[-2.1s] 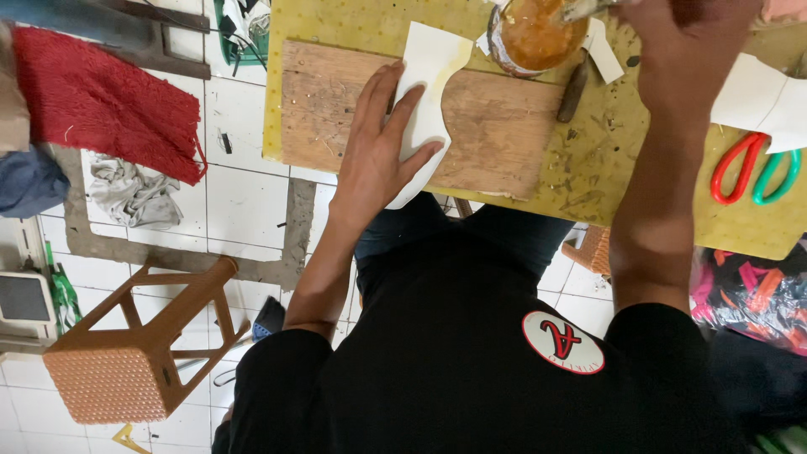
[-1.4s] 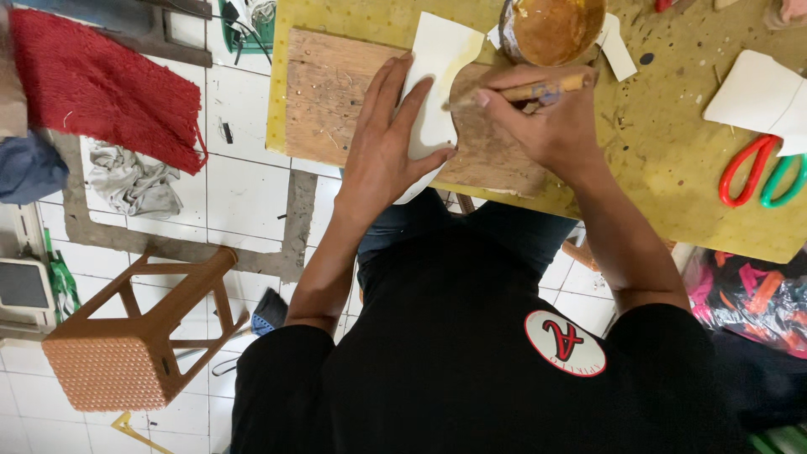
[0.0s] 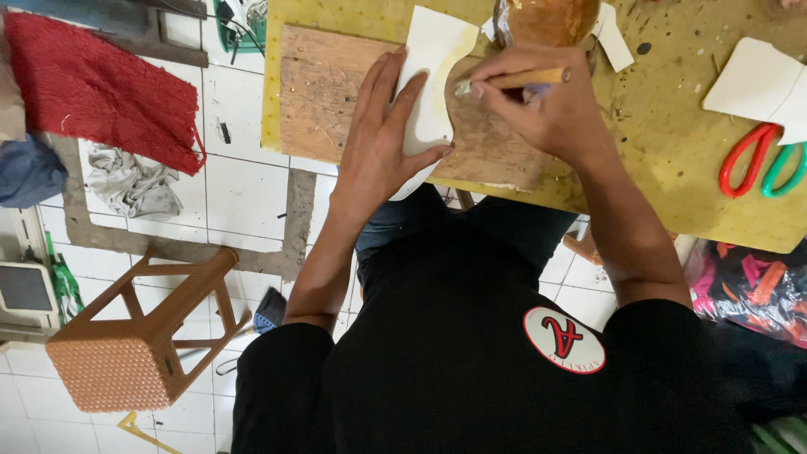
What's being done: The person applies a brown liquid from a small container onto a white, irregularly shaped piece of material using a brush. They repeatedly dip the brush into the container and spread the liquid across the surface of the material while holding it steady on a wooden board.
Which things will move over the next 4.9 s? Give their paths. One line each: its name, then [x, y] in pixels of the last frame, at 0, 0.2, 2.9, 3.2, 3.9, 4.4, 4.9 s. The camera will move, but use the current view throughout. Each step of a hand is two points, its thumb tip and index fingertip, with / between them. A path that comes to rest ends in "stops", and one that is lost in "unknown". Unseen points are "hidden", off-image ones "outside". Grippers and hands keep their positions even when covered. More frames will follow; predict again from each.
white curved piece of material: [429, 91] [429, 90] [413, 86] [413, 86] [413, 86] [413, 86] [415, 94]
wooden-handled brush: [513, 81] [503, 87] outside [714, 49] [645, 27] outside [618, 89]
round can of brown glue: [546, 19] [546, 19] [581, 12] [562, 8] [563, 9] [561, 8] [552, 20]
narrow white angled cutout: [613, 38] [613, 38] outside outside stops
left hand: [451, 142]/[425, 74] [452, 142]/[426, 73] [544, 53]/outside [548, 51]/outside [547, 55]/outside [543, 54]/outside [453, 169]/[429, 143]
right hand: [472, 86]/[469, 85] [465, 89]/[463, 83] outside [716, 12]/[687, 22] outside/[619, 26] outside/[653, 19] [646, 60]/[607, 81]

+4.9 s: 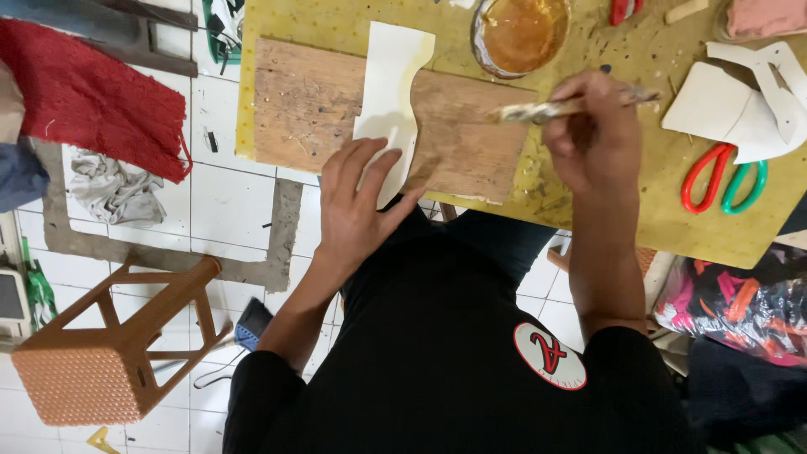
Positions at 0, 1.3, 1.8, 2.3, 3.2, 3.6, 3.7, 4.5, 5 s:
white curved piece of material: [388, 107] [404, 98] stops
wooden-handled brush: [574, 106] [500, 93] [489, 100] [491, 140] [515, 129] [512, 135] [495, 134] [495, 126] [600, 54]
left hand: [422, 179]/[398, 154] [436, 180]/[428, 147] [435, 182]/[429, 146] [432, 191]/[434, 152] stops
right hand: [597, 80]/[563, 99] [470, 90]/[464, 93] [462, 96]/[460, 103] [466, 127]/[463, 132] [482, 124]/[475, 126] [476, 127]/[471, 131] [471, 128]/[465, 132] [458, 120]/[459, 132] [555, 39]/[564, 52]

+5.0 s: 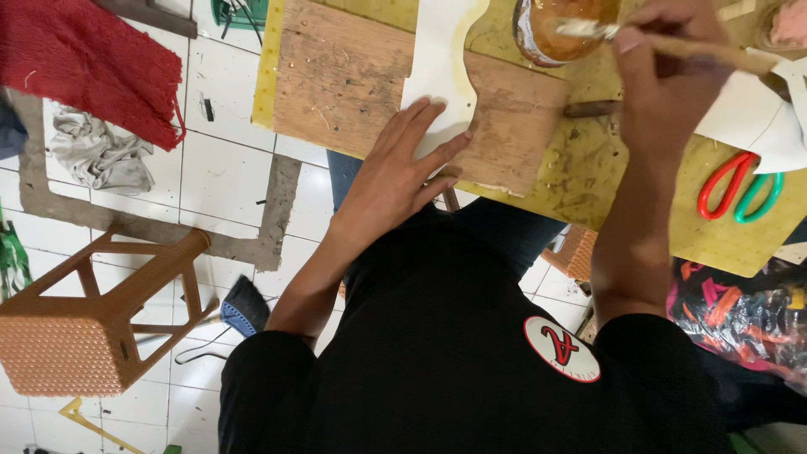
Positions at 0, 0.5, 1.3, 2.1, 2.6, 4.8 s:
white curved piece of material: [439, 78] [441, 75] [453, 77] [452, 67] stops
wooden-handled brush: [662, 44] [671, 32] [684, 16] [579, 120] [567, 119] [652, 56]
left hand: [455, 176]/[467, 136] [440, 161]/[454, 141] [500, 162]/[500, 132] [492, 144]/[491, 86] [494, 164]/[490, 85] [506, 155]/[505, 82]

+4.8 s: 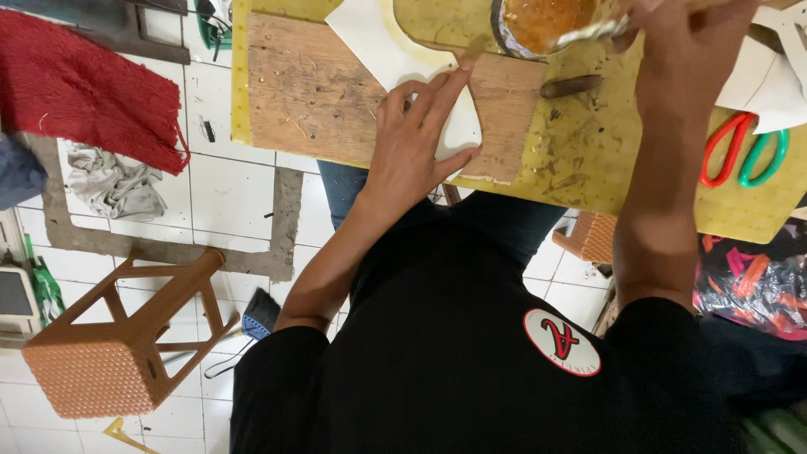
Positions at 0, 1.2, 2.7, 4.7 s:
white curved piece of material: [406, 63] [409, 66] [410, 65] [417, 83]
wooden-handled brush: [608, 28] [577, 112] [525, 105] hidden
left hand: [479, 146]/[463, 73] [481, 164]/[461, 68] [481, 171]/[463, 67] [444, 151]/[462, 138]
right hand: outside [527, 100]/[530, 111] [487, 100]/[488, 100] unknown

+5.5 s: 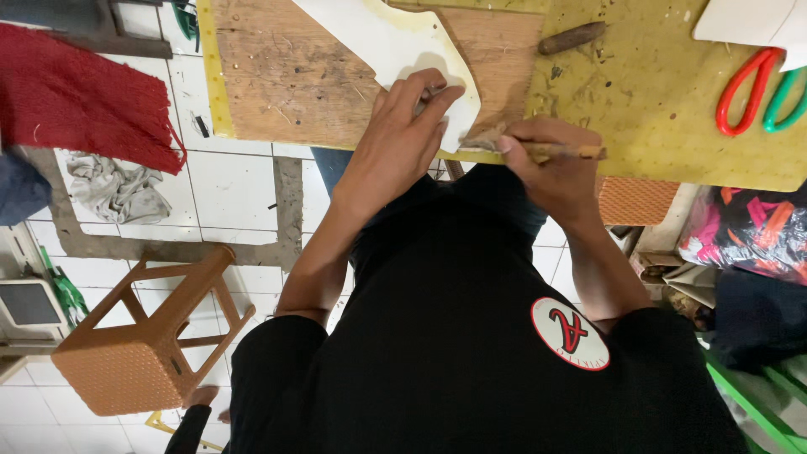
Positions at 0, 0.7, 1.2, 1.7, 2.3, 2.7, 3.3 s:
wooden-handled brush: [536, 149] hidden hidden outside [556, 145] [552, 136] [539, 160]
left hand: [438, 121]/[458, 90] [455, 122]/[466, 87] [460, 117]/[465, 85] [443, 111]/[461, 80] [446, 118]/[465, 84] stops

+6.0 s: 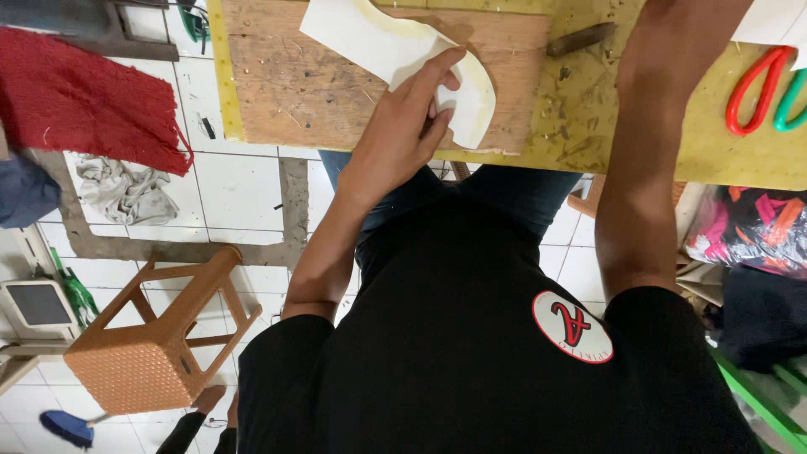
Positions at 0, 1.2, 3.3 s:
wooden-handled brush: hidden [543, 156] [582, 11]
left hand: [443, 113]/[461, 56] [447, 114]/[458, 67] [466, 105]/[469, 82]

